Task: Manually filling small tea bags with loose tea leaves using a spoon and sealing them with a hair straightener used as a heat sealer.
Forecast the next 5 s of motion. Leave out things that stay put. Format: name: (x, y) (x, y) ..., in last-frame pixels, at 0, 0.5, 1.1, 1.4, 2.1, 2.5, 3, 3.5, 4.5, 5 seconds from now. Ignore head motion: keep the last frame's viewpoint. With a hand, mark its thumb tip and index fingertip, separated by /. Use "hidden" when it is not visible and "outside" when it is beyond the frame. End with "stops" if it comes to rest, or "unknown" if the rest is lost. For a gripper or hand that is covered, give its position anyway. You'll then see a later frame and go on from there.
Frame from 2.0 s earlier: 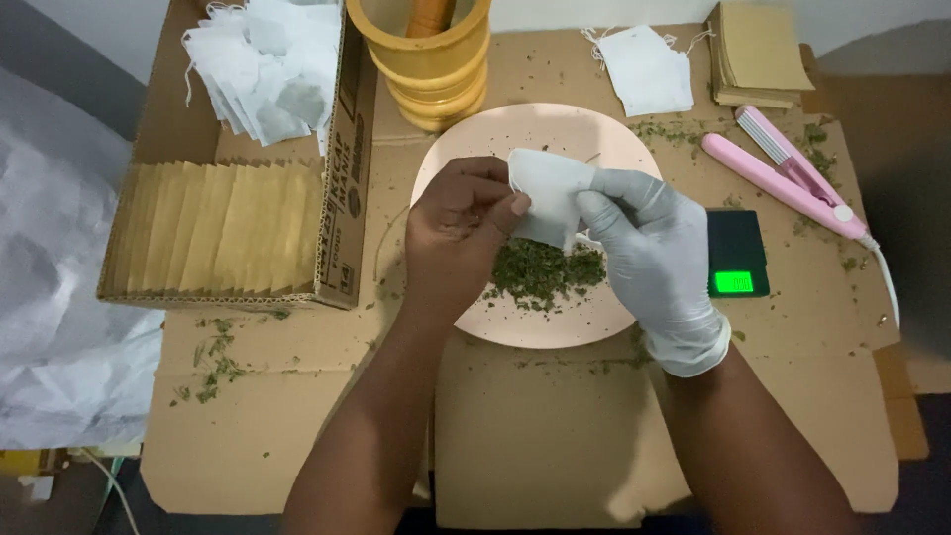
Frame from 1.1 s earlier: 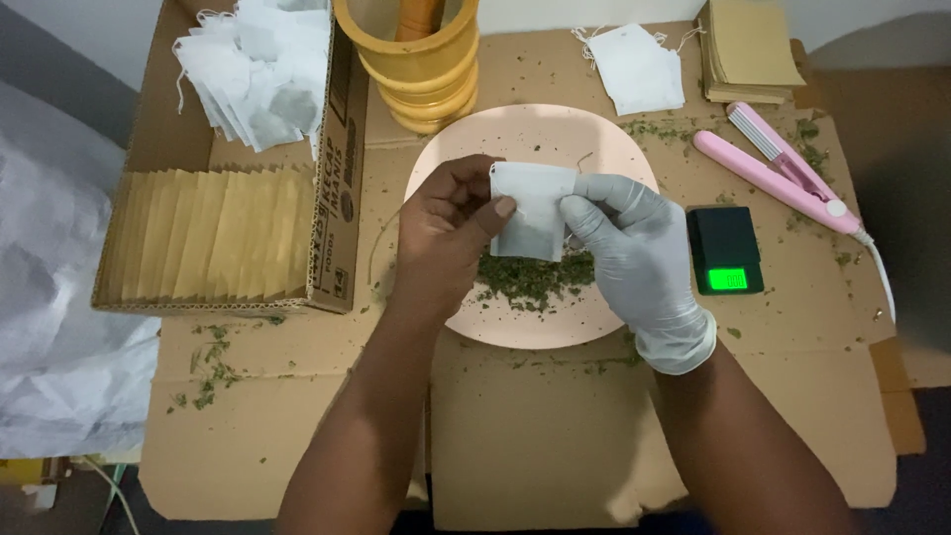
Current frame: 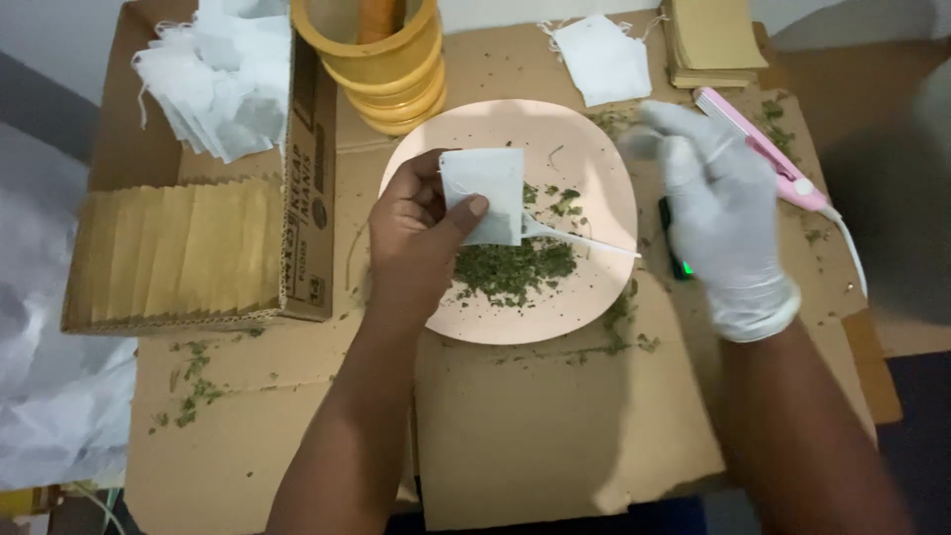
white filled tea bag: (484, 196) (486, 195) (485, 194) (485, 193) (485, 195) (485, 194) (485, 194) (486, 195) (500, 203) (538, 196)
left hand: (481, 202)/(453, 159) (485, 198)/(463, 154) (486, 194)/(460, 150) (483, 193)/(459, 147) (487, 194)/(461, 150) (488, 200)/(460, 154) (488, 200)/(463, 155) (490, 203)/(463, 154) (496, 203)/(474, 162) (484, 197)/(472, 154)
right hand: (673, 143)/(646, 110) (747, 215)/(711, 180) (741, 214)/(710, 188) (742, 209)/(711, 185) (743, 207)/(708, 189) (856, 194)/(815, 153) (874, 185)/(829, 149) (873, 188)/(826, 151) (520, 194)/(521, 173) (566, 187)/(567, 170)

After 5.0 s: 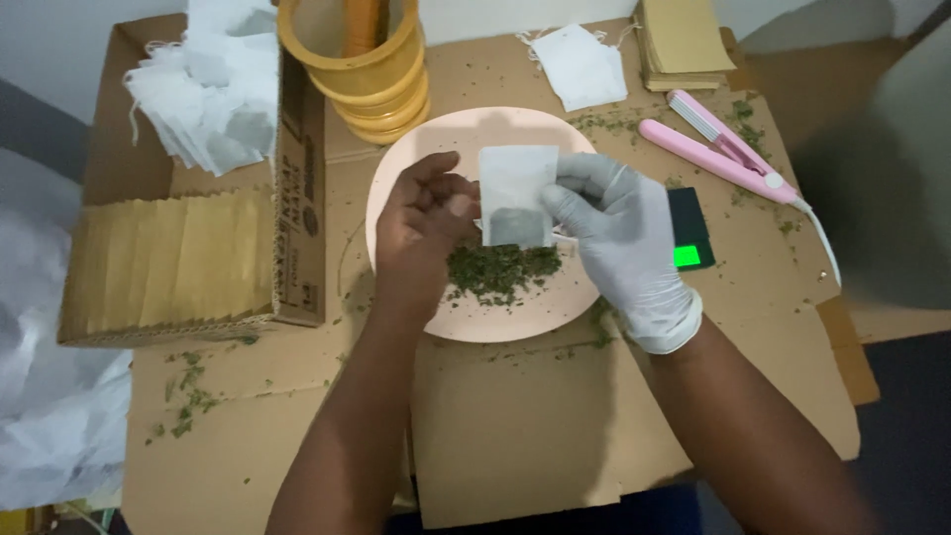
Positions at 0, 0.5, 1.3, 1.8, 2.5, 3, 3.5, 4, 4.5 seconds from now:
white filled tea bag: (517, 196) (688, 188) (682, 201) stops
right hand: (543, 187)/(542, 170) (718, 177)/(710, 163) (711, 189)/(698, 176) (728, 182)/(726, 163) (748, 180)/(741, 160) stops

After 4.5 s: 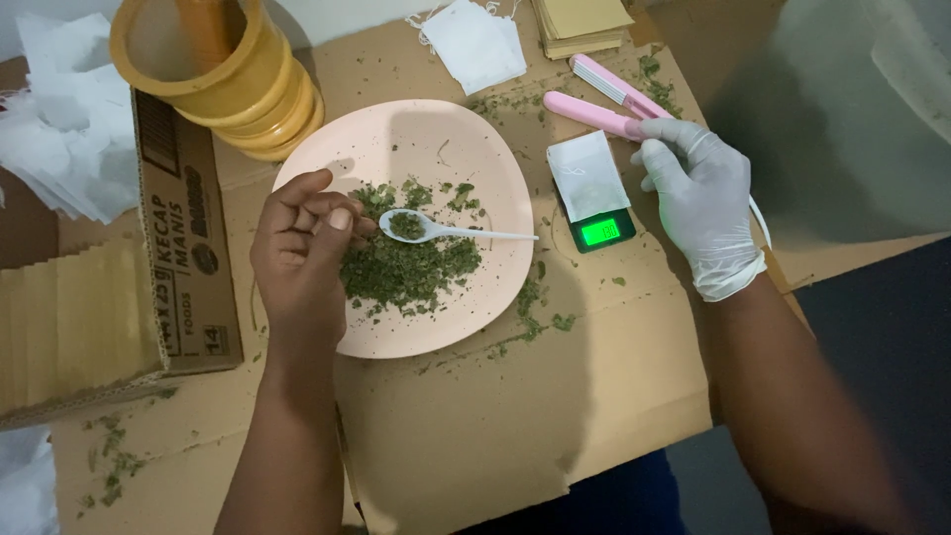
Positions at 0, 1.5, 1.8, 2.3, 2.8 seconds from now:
white filled tea bag: (588, 175) (491, 201) (314, 308) (321, 240) (260, 200)
left hand: (337, 212)/(325, 176) (337, 226)/(334, 190) (309, 271)/(353, 196) (300, 239)/(300, 218) (232, 200)/(241, 186)
right hand: (650, 145)/(639, 123) (501, 164)/(493, 189) (324, 271)/(286, 289) (322, 195)/(306, 124) (588, 120)/(601, 93)

